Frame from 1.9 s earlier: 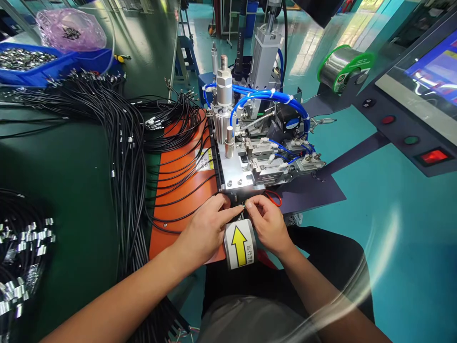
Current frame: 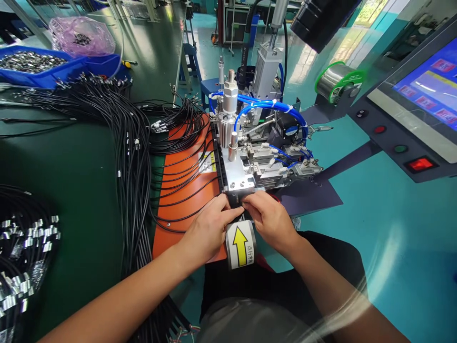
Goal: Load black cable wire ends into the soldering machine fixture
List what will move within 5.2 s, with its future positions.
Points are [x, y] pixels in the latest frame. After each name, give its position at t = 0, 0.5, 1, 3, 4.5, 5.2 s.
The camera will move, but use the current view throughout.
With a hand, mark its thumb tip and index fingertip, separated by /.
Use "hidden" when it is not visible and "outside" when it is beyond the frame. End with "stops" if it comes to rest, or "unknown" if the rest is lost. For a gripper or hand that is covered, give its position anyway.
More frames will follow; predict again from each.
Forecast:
black cable with stripped wires: [242, 208] [243, 207] [245, 208] [206, 217] hidden hidden
black cable with stripped wires: hidden hidden hidden hidden [259, 315] [238, 253]
black cable with stripped wires: hidden hidden hidden hidden [235, 310] [228, 251]
left hand: [232, 218]/[246, 211] [231, 218]/[246, 211] [231, 218]/[246, 211] [235, 256]/[239, 270] [242, 268]/[270, 258] [227, 236]/[236, 240]
right hand: [247, 204]/[241, 206] [251, 204]/[248, 209] [251, 202]/[249, 210] unknown

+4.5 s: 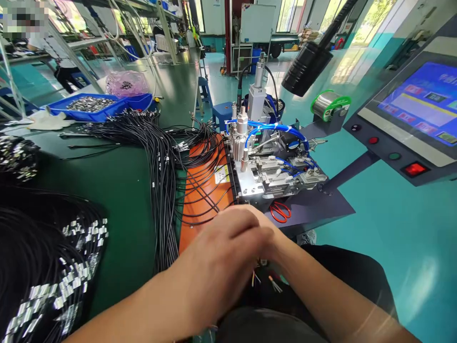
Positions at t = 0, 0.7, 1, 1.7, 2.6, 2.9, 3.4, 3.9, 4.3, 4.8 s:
black cable with stripped wires: [271, 280] [252, 249] [247, 237] [254, 242] [260, 218] [262, 221] [262, 219] stops
black cable with stripped wires: [253, 276] [244, 246] [238, 244] [237, 276] stops
left hand: [257, 246]/[279, 241] [242, 234]/[250, 237] [223, 211]/[234, 217] [252, 244]/[256, 246] [256, 223]/[256, 224] [259, 225]/[262, 225] [259, 223]/[261, 226] [258, 220]/[258, 226] stops

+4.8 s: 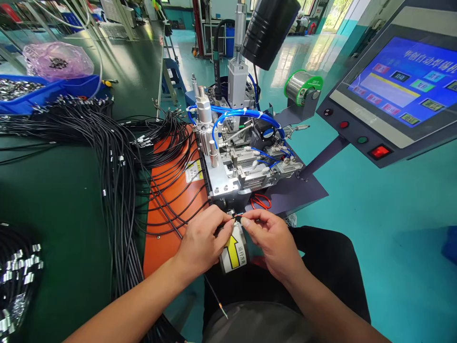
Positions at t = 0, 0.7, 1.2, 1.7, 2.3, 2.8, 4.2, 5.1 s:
left hand: [232, 221]/[232, 225] [230, 221]/[230, 226] [231, 222]/[233, 226] [230, 221]/[231, 225] [231, 221]/[230, 225] [232, 227]/[228, 237] [232, 222]/[232, 225] [230, 223]/[232, 226]
right hand: [243, 219]/[242, 221] [239, 222]/[236, 225] [239, 217]/[237, 218] [237, 217]/[235, 217] [237, 216]/[234, 216] [243, 223]/[238, 228] [232, 213]/[233, 215] [240, 211]/[241, 217]

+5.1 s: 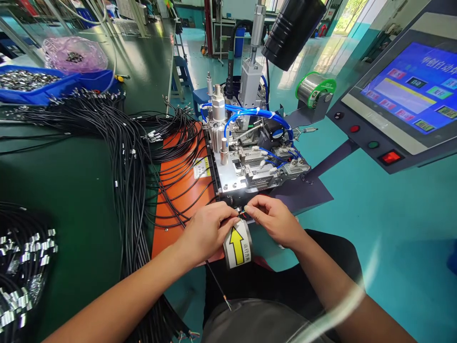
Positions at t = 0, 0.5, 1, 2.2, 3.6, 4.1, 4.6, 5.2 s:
left hand: [237, 219]/[239, 223] [232, 217]/[242, 216] [228, 215]/[238, 214] [228, 215]/[237, 213] [225, 218]/[234, 214] stops
right hand: [247, 208]/[248, 214] [246, 205]/[246, 213] [243, 203]/[244, 212] [243, 204]/[243, 212] [246, 205]/[242, 215] [241, 212]/[241, 220] [245, 210]/[243, 214] [245, 204]/[237, 203]

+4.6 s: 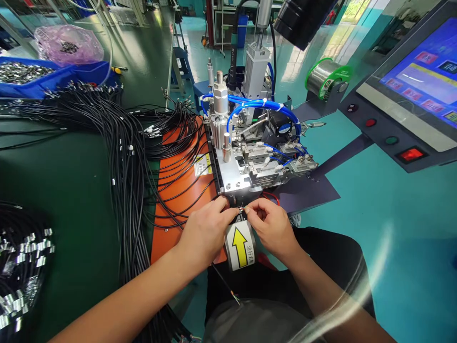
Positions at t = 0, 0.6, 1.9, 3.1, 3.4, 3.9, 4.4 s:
black cable with stripped wires: [240, 210] [238, 209] [238, 208] [194, 207] hidden hidden hidden
black cable with stripped wires: [223, 279] [223, 281] [224, 278] [247, 250] [246, 221] [245, 210] [246, 212]
left hand: [226, 217]/[238, 214] [227, 217]/[238, 213] [224, 217]/[229, 219] [244, 244]/[245, 250] [242, 224]/[247, 227] [242, 216]/[242, 221] [242, 216]/[242, 223]
right hand: [249, 210]/[246, 215] [248, 204]/[240, 203] [246, 203]/[247, 212] [243, 259]/[246, 274] [251, 223]/[249, 224] [260, 218]/[258, 210] [260, 218]/[254, 216]

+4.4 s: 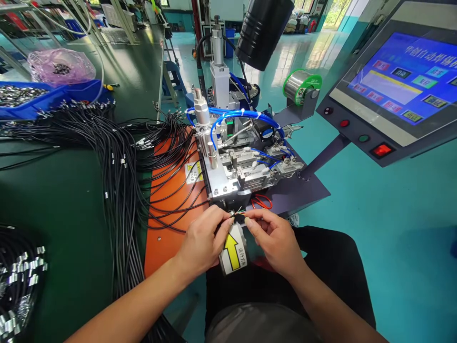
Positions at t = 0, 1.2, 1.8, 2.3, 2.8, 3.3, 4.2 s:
left hand: [231, 220]/[232, 227] [231, 221]/[231, 227] [230, 219]/[229, 226] [231, 220]/[229, 231] [231, 221]/[227, 232] stops
right hand: [248, 220]/[243, 219] [249, 219]/[245, 217] [251, 220]/[243, 210] [246, 221]/[239, 210] [245, 226]/[237, 219] [240, 220]/[237, 218] [238, 221]/[237, 220]

